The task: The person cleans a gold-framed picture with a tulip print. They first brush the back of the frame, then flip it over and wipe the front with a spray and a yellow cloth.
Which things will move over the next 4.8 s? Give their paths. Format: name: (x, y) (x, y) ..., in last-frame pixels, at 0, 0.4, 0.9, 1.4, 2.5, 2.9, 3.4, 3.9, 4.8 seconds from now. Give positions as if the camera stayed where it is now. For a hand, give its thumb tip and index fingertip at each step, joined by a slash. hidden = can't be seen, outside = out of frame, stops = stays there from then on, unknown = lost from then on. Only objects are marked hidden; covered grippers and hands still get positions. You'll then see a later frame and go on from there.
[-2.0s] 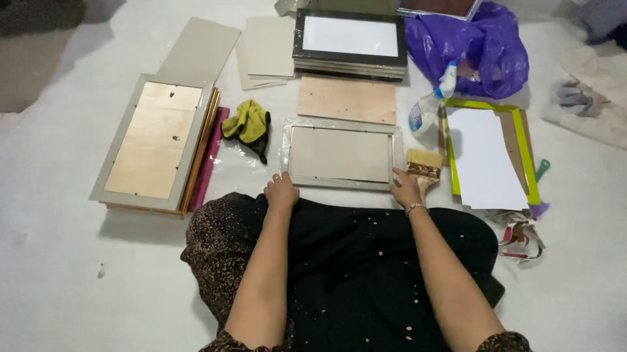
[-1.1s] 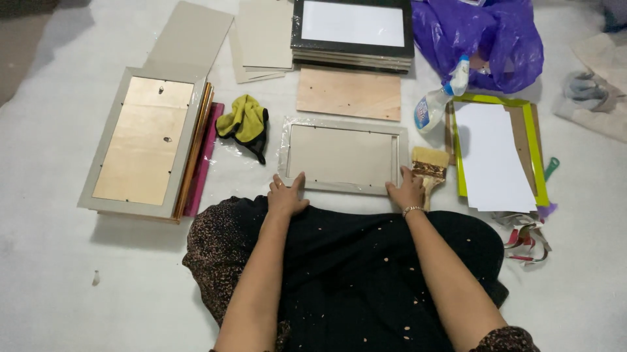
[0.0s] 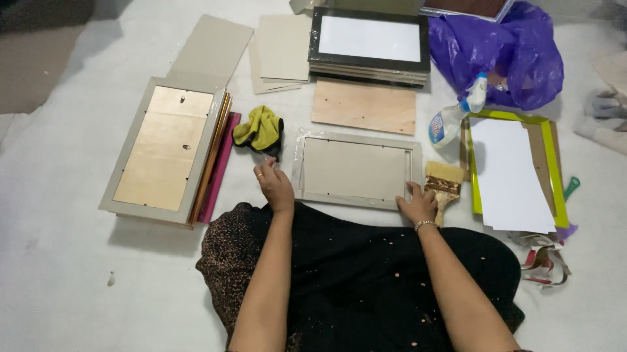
clear plastic sheet: (263, 161) (345, 174) (357, 174) (356, 173) (357, 173) (356, 173) (356, 171) (352, 170) (359, 177)
left hand: (277, 171)/(277, 160) (393, 213)/(405, 204) (314, 188)/(312, 174) (344, 206)/(341, 186) (321, 182)/(308, 164) (322, 181)/(309, 164) (325, 184)/(311, 166) (331, 188)/(317, 172) (325, 180)/(292, 175)
right hand: (396, 198)/(410, 184) (400, 201)/(409, 185) (405, 190)/(405, 184) (411, 179)/(419, 169) (389, 194)/(396, 179) (389, 194)/(396, 181) (390, 191)/(398, 177) (390, 188)/(401, 175) (412, 134)/(421, 138)

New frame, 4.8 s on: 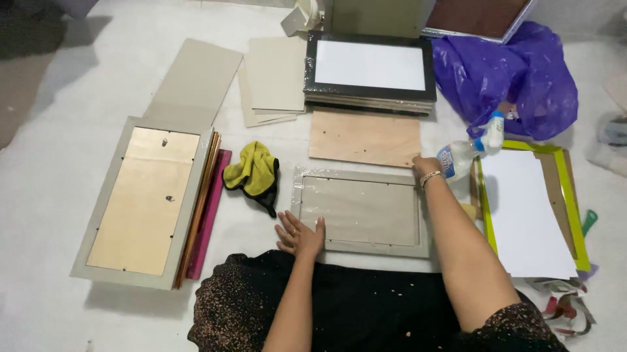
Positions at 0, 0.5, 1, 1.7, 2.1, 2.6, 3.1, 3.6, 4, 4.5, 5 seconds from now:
wooden backing board: (364, 139) (365, 135) (376, 215) (360, 203) (352, 209) stops
left hand: (322, 218)/(287, 213) (323, 219)/(287, 213) (305, 215)/(303, 196) (299, 212)/(301, 211) (292, 208)/(291, 204) (303, 220)/(287, 198) (307, 215)/(295, 197) (319, 226)/(294, 199) (318, 227)/(293, 199) (318, 231)/(295, 201) (305, 224)/(287, 201)
right hand: (412, 159)/(422, 161) (426, 150)/(425, 149) (456, 213)/(452, 215) (417, 227)/(426, 218) (402, 235)/(403, 226) (406, 238)/(402, 224) (405, 238)/(401, 222) (405, 239)/(403, 220) (404, 223)/(407, 232) (406, 235)/(404, 218) (405, 235)/(410, 219)

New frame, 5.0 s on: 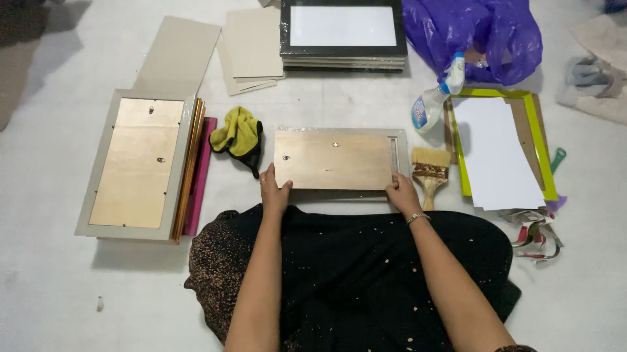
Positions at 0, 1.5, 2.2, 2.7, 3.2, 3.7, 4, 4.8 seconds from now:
wooden backing board: (333, 160) (304, 160) (314, 160) (317, 160) (322, 161) (330, 162) (330, 162) (335, 161)
left hand: (291, 184)/(272, 164) (253, 173)/(244, 162) (265, 172)/(256, 162) (281, 177)/(260, 164) (290, 179)/(266, 164) (296, 179)/(272, 166) (298, 179)/(273, 166) (304, 178)/(277, 164)
right hand: (387, 189)/(392, 175) (371, 193)/(374, 176) (374, 193)/(368, 182) (377, 189)/(372, 178) (381, 188)/(377, 177) (383, 187)/(382, 173) (383, 186)/(383, 171) (390, 183)/(405, 161)

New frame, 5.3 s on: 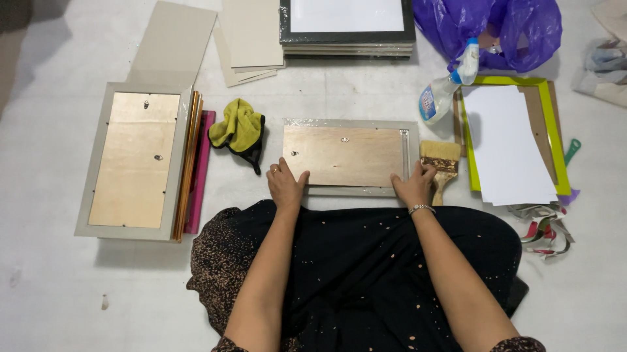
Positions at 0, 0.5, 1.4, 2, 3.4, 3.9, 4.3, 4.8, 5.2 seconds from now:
grey picture frame: (351, 157) (347, 158) (335, 162) stops
wooden backing board: (342, 156) (338, 156) (327, 160) (329, 162) (338, 163) stops
left hand: (309, 175)/(282, 159) (298, 174)/(277, 162) (285, 178)/(269, 165) (289, 176)/(270, 160) (287, 179)/(278, 161) (277, 172)/(273, 168) (273, 168)/(275, 162) (278, 167)/(276, 160) (279, 162)/(268, 162)
right hand: (391, 177)/(417, 161) (397, 178)/(413, 165) (384, 183)/(403, 163) (381, 181)/(389, 162) (383, 183)/(391, 162) (384, 182)/(391, 162) (392, 177)/(400, 159) stops

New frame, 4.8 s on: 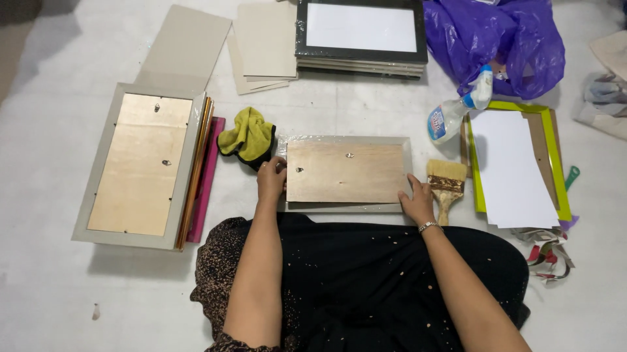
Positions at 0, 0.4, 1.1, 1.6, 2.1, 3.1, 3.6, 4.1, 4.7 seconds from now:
left hand: (288, 172)/(287, 165) (289, 167)/(279, 167) (287, 165)/(279, 166) (297, 177)/(289, 162) (300, 181)/(291, 164) (307, 198)/(274, 182) (319, 208)/(300, 180) (307, 198)/(289, 177) (319, 202)/(294, 176)
right hand: (399, 193)/(408, 175) (399, 193)/(409, 175) (399, 193)/(408, 175) (398, 192)/(407, 174) (398, 191)/(408, 173) (390, 196)/(403, 176) (389, 201)/(403, 180) (389, 199)/(404, 179) (377, 205)/(386, 197)

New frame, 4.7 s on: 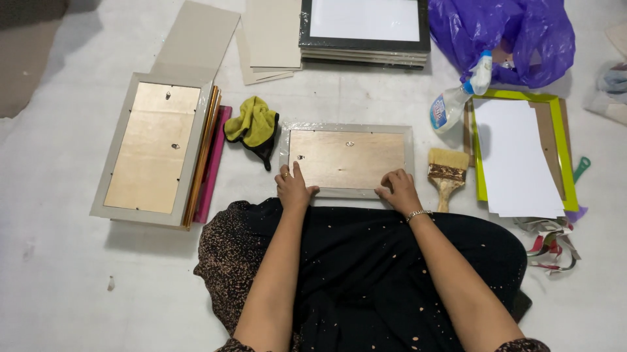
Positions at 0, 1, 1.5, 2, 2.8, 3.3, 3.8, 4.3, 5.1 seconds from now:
wide wooden paintbrush: (447, 172) (447, 172) (447, 172) (447, 172) (430, 158) (380, 163) (362, 184) (325, 174) (362, 139)
left hand: (318, 189)/(294, 163) (317, 188)/(307, 174) (289, 184)/(281, 177) (291, 174)/(281, 173) (284, 170)/(283, 168) (276, 158)/(289, 169) (272, 159)/(293, 165) (268, 158)/(295, 163) (278, 159)/(285, 175)
right hand: (376, 193)/(385, 185) (375, 193)/(383, 185) (404, 187)/(416, 178) (411, 184)/(419, 178) (422, 186)/(439, 166) (383, 155)/(390, 155) (388, 173)/(392, 169) (352, 159)/(355, 157) (400, 121)/(404, 121)

